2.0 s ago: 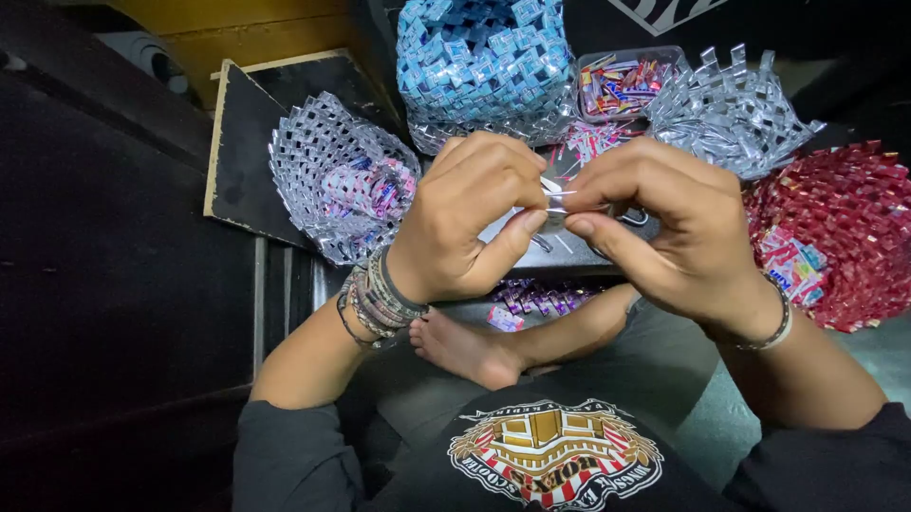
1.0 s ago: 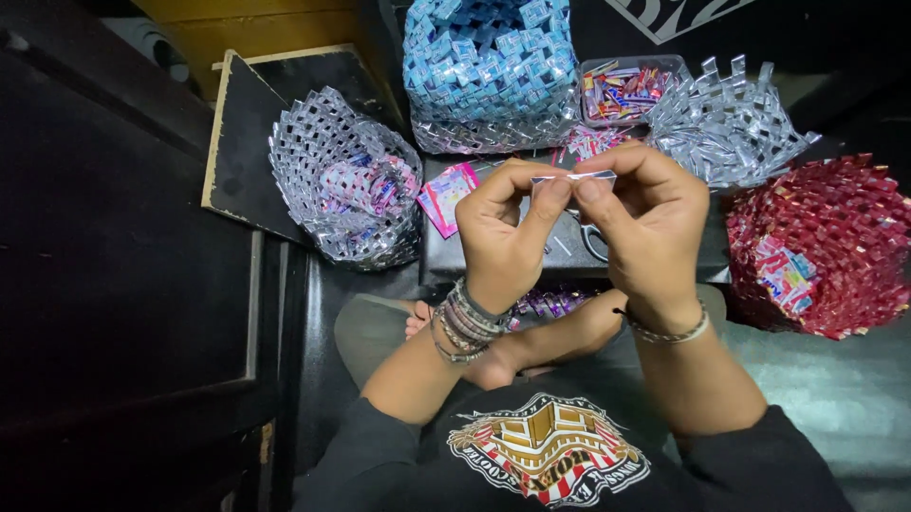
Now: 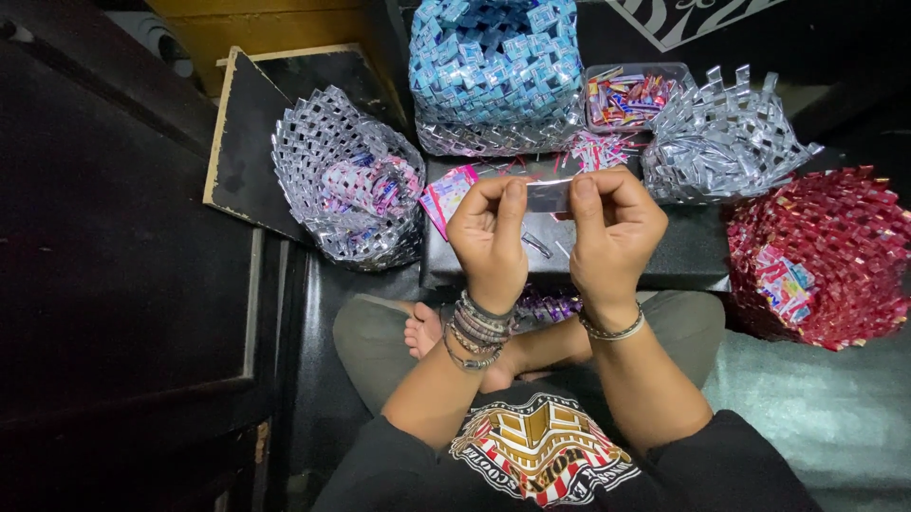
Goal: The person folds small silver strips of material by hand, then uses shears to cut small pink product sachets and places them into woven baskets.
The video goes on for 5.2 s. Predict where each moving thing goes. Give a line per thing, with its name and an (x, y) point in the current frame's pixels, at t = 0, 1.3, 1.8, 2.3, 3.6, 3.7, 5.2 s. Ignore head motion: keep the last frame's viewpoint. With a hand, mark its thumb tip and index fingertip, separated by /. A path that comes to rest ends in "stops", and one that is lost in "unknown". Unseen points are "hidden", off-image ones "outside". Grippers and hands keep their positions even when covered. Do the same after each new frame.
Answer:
small silver foil strip: (549, 195) (549, 191) (550, 188) (580, 207) (562, 209) stops
left hand: (520, 185)/(529, 187) (520, 188)/(522, 192) (562, 222)/(550, 204) (549, 209)/(555, 194) (550, 213)/(547, 174) (550, 216)/(547, 174) (557, 207)/(553, 201)
right hand: (577, 175)/(564, 193) (581, 174)/(563, 187) (573, 197)/(585, 162) (598, 209)/(611, 175) (584, 216)/(591, 196) (582, 217)/(588, 198) (570, 213)/(586, 211)

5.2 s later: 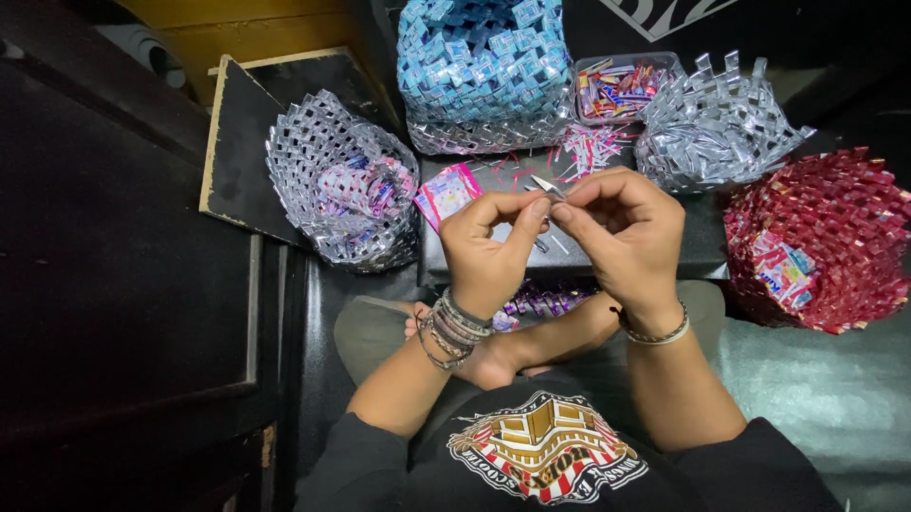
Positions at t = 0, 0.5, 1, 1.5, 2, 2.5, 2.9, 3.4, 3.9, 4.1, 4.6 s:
small silver foil strip: (552, 203) (552, 208) (554, 218) (557, 233) (553, 215) (561, 214) (556, 217) (555, 211) (538, 205) (551, 211) (553, 217)
left hand: (544, 201)/(540, 195) (544, 213)/(548, 213) (544, 223)/(550, 224) (547, 233)/(552, 238) (532, 215)/(534, 211) (555, 208)/(555, 209) (545, 206)/(552, 205) (537, 208)/(539, 196) (543, 214)/(537, 210) (551, 220)/(545, 211) (531, 217)/(539, 200)
right hand: (559, 206)/(575, 204) (557, 211)/(564, 211) (554, 224)/(565, 225) (551, 244)/(568, 243) (561, 226)/(564, 213) (564, 221)/(571, 224) (573, 214)/(580, 220) (578, 207)/(578, 205) (561, 212)/(582, 199) (553, 226)/(554, 195) (580, 215)/(569, 200)

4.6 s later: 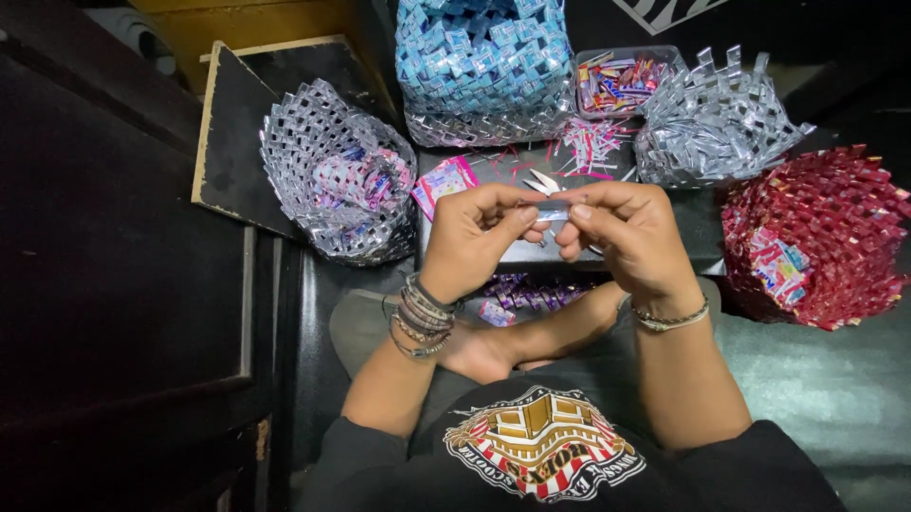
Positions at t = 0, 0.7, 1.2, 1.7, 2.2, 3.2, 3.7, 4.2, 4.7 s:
small silver foil strip: (552, 212) (556, 219) (565, 214) (575, 199) (571, 197) (576, 160) (584, 157) (576, 155) (574, 158)
left hand: (529, 212)/(538, 194) (532, 217)/(542, 202) (534, 206)/(542, 200) (553, 197)/(563, 183) (559, 191)/(565, 182) (543, 148)/(562, 173) (569, 145)/(570, 167) (566, 144)/(573, 169) (603, 156)/(587, 147)
right hand: (579, 210)/(568, 195) (585, 216)/(566, 198) (601, 217)/(583, 200) (606, 214)/(590, 215) (581, 200)/(575, 209) (597, 154)/(592, 164) (615, 156)/(600, 153) (611, 142)/(607, 148) (614, 151)/(614, 156)

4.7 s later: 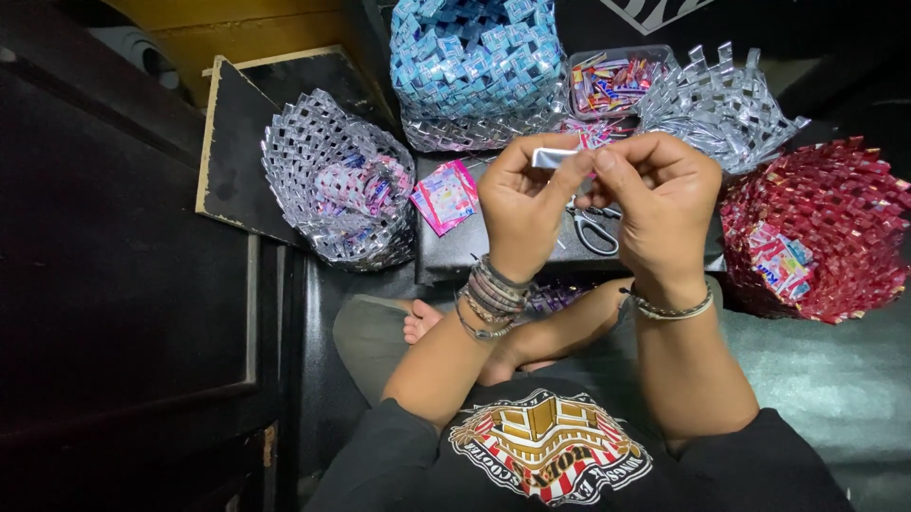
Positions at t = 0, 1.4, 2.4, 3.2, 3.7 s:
small silver foil strip: (565, 158) (581, 184) (575, 181) (573, 170) (567, 159)
left hand: (591, 154)/(576, 146) (570, 181)/(569, 163) (576, 187)/(581, 173) (562, 172)/(568, 169) (529, 133)/(548, 160)
right hand: (604, 149)/(604, 154) (586, 190)/(589, 169) (625, 201)/(607, 189) (593, 161)/(593, 175) (598, 152)/(597, 146)

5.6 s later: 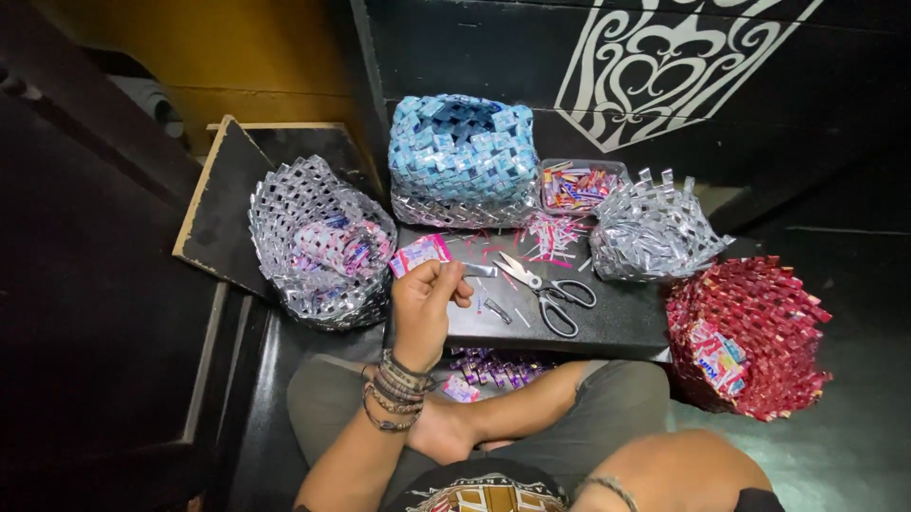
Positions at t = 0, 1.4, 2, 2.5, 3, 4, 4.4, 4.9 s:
small silver foil strip: (474, 269) (499, 261) (499, 267) (509, 273) (491, 273) (498, 286) (503, 286) (514, 285)
left hand: (458, 260)/(463, 287) (473, 250)/(503, 279) (496, 261)/(494, 249) (503, 285)/(499, 253) (487, 282)/(488, 259) (502, 293)/(502, 295) (498, 293)/(504, 300) (513, 303)/(512, 291)
right hand: outside/(610, 497) (523, 255)/(523, 261) (513, 276)/(509, 244) (531, 272)/(525, 247) (515, 284)/(502, 273) (512, 282)/(516, 310) (525, 270)/(518, 303) (535, 273)/(526, 306)

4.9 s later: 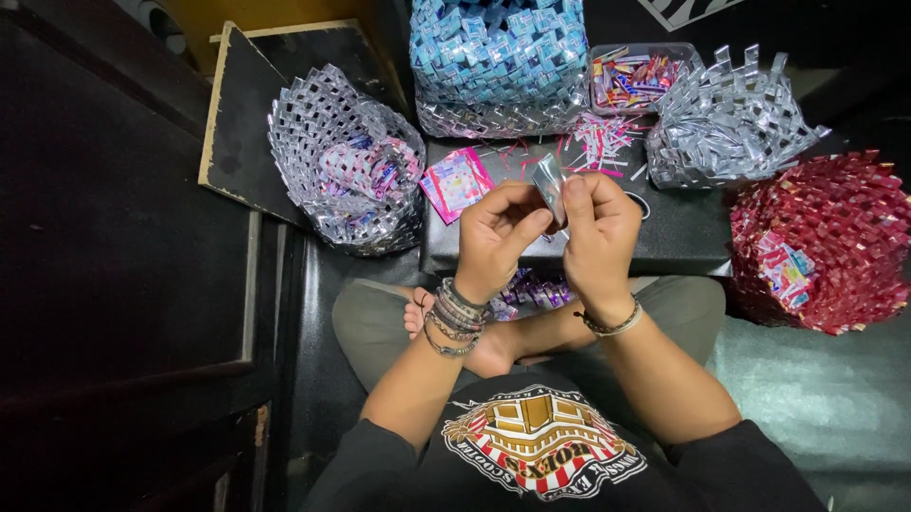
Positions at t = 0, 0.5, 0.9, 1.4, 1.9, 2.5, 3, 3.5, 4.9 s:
small silver foil strip: (549, 192) (546, 187) (519, 177) (513, 178) (520, 183) (547, 196) (550, 189) (538, 205) (577, 228)
left hand: (548, 214)/(546, 200) (550, 214)/(549, 205) (522, 197)/(521, 200) (520, 194)/(515, 197) (524, 202)/(520, 202) (532, 202)/(531, 170) (545, 210)/(522, 155) (545, 211)/(526, 167) (560, 219)/(549, 219)
right hand: (576, 177)/(563, 216) (574, 179)/(562, 217) (531, 195)/(534, 178) (535, 189)/(537, 182) (526, 198)/(538, 199) (558, 211)/(563, 221) (558, 198)/(560, 208) (554, 217)/(557, 223) (600, 215)/(612, 220)

